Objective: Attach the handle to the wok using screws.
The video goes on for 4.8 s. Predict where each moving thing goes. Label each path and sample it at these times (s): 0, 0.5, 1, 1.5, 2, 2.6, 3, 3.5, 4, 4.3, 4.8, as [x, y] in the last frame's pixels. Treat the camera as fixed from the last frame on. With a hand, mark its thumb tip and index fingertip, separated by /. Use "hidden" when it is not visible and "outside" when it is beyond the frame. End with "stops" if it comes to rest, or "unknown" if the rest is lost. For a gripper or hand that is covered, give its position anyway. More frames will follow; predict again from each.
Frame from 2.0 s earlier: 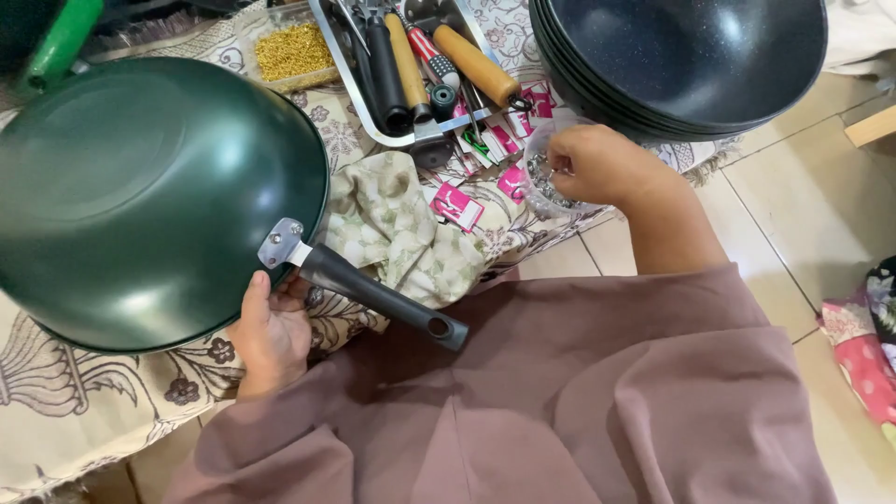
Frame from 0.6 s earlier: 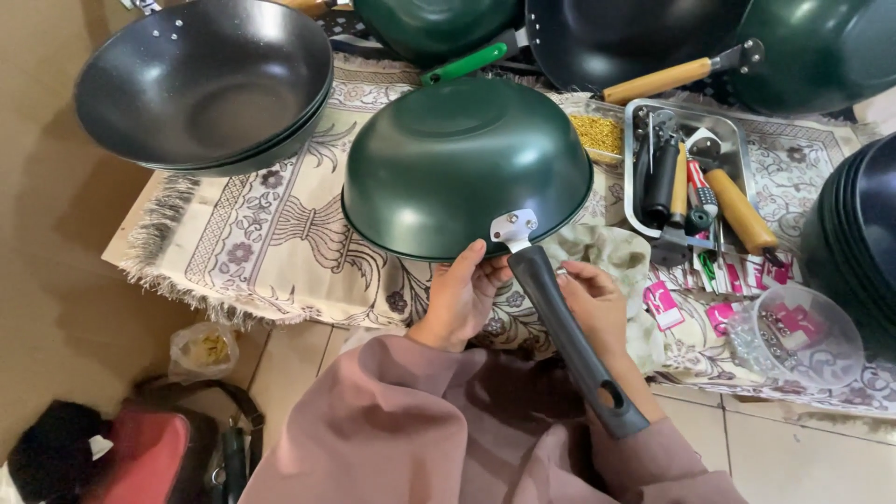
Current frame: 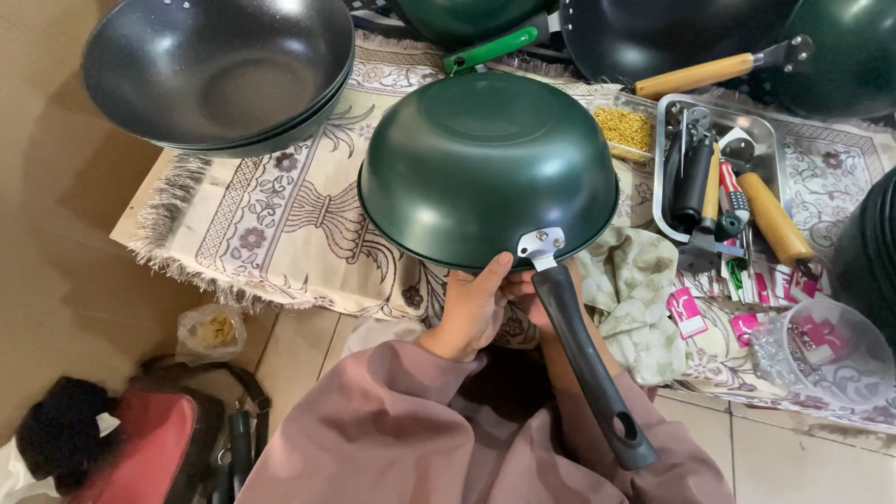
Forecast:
left hand: [510, 259]/[519, 257] [504, 265]/[511, 262] [505, 263]/[513, 262] [510, 263]/[515, 267] [510, 254]/[494, 228] [530, 260]/[512, 226] [508, 268]/[494, 232] stops
right hand: [519, 276]/[527, 277] [526, 276]/[521, 270] [524, 269]/[510, 264] [516, 266]/[521, 243] [544, 273]/[539, 249] [753, 333]/[760, 318] [788, 351]/[784, 342] [779, 346]/[778, 335] [774, 346]/[769, 337] [751, 339]/[748, 327] [760, 344]/[750, 335]

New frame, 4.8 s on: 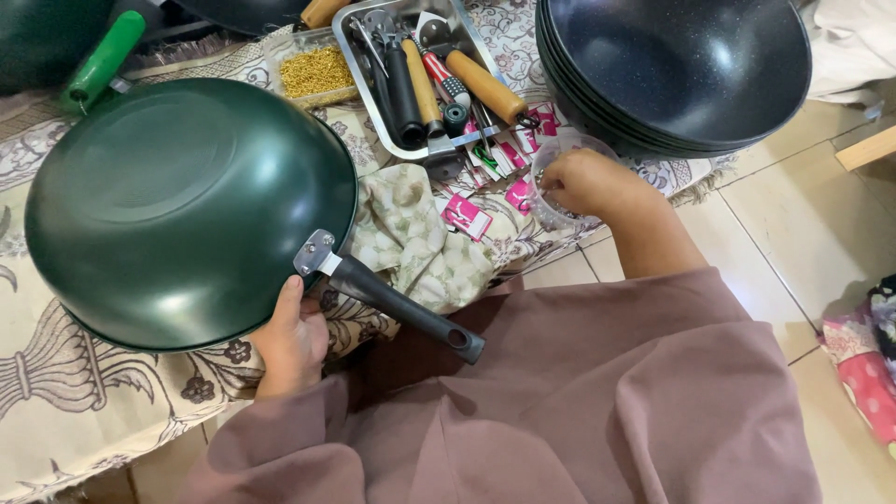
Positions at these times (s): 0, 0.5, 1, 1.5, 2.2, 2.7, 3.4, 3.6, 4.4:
left hand: [293, 277]/[261, 251] [294, 280]/[268, 254] [290, 281]/[266, 255] [285, 285]/[264, 259] [275, 291]/[252, 265] [276, 288]/[255, 262] [272, 292]/[254, 264] [283, 294]/[261, 266] [278, 292]/[250, 266]
right hand: [551, 191]/[542, 188] [554, 180]/[544, 174] [554, 180]/[543, 172] [554, 178]/[540, 174] [552, 182]/[543, 185] [546, 197]/[541, 194] [534, 210]/[528, 202] [540, 196]/[534, 191] [555, 226]/[560, 208]

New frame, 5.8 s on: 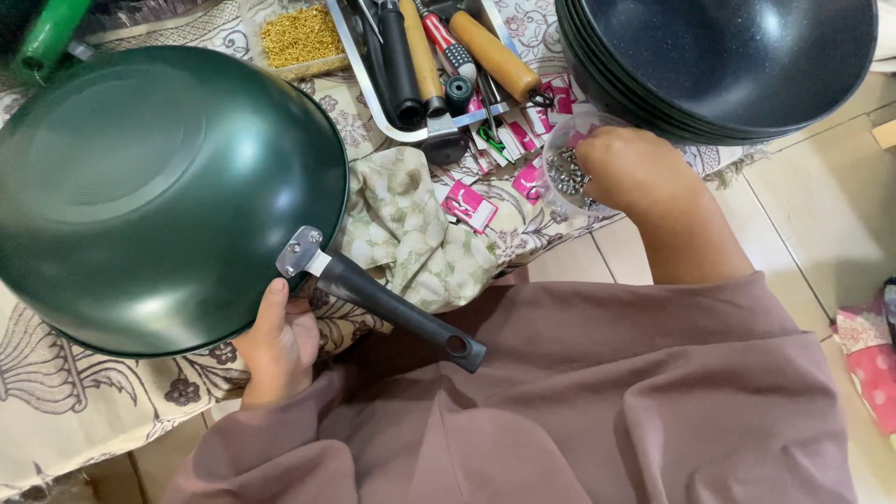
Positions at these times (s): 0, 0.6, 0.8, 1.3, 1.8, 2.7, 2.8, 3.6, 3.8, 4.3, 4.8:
green wok with black handle: [171, 204] [172, 202] [172, 204] [174, 212] [179, 216] [183, 211] [183, 213] [199, 210] stops
small silver nut: hidden hidden hidden hidden hidden hidden hidden [359, 271] [333, 277] stops
left hand: [275, 283]/[247, 253] [286, 279]/[254, 250] [279, 283]/[246, 254] [281, 289]/[250, 261] [281, 301]/[239, 270] [309, 273]/[260, 253] [309, 276]/[261, 255] [328, 266]/[294, 243] [323, 267]/[295, 241] [334, 263]/[308, 238] [337, 262]/[308, 238]
right hand: [591, 186]/[591, 172] [576, 169]/[565, 164] [582, 159]/[571, 161] [577, 172]/[561, 170] [614, 177]/[609, 180] [617, 183]/[619, 175] [601, 174]/[605, 166] [367, 265]/[361, 270] [342, 267]/[335, 270] [331, 266]/[325, 269] [338, 275]/[326, 274]

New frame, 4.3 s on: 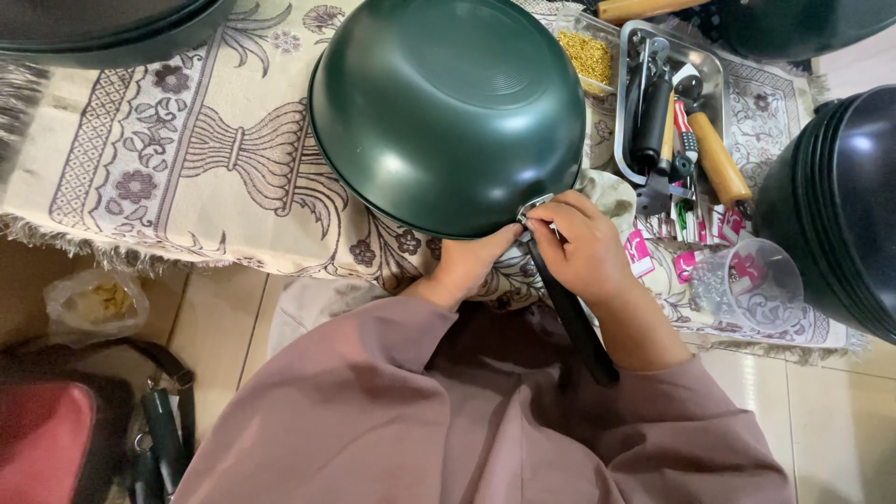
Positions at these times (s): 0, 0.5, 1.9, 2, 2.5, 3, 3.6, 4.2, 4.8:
left hand: [525, 218]/[502, 187] [531, 218]/[507, 186] [527, 213]/[515, 195] [529, 212]/[517, 193] [533, 216]/[518, 195] [528, 217]/[516, 196] [525, 220]/[513, 199] [532, 221]/[520, 200] [531, 223]/[521, 201]
right hand: [534, 217]/[529, 217] [538, 227]/[534, 220] [536, 226]/[539, 223] [540, 225]/[545, 227] [540, 225]/[539, 222] [537, 227]/[549, 214] [535, 231]/[539, 228] stops

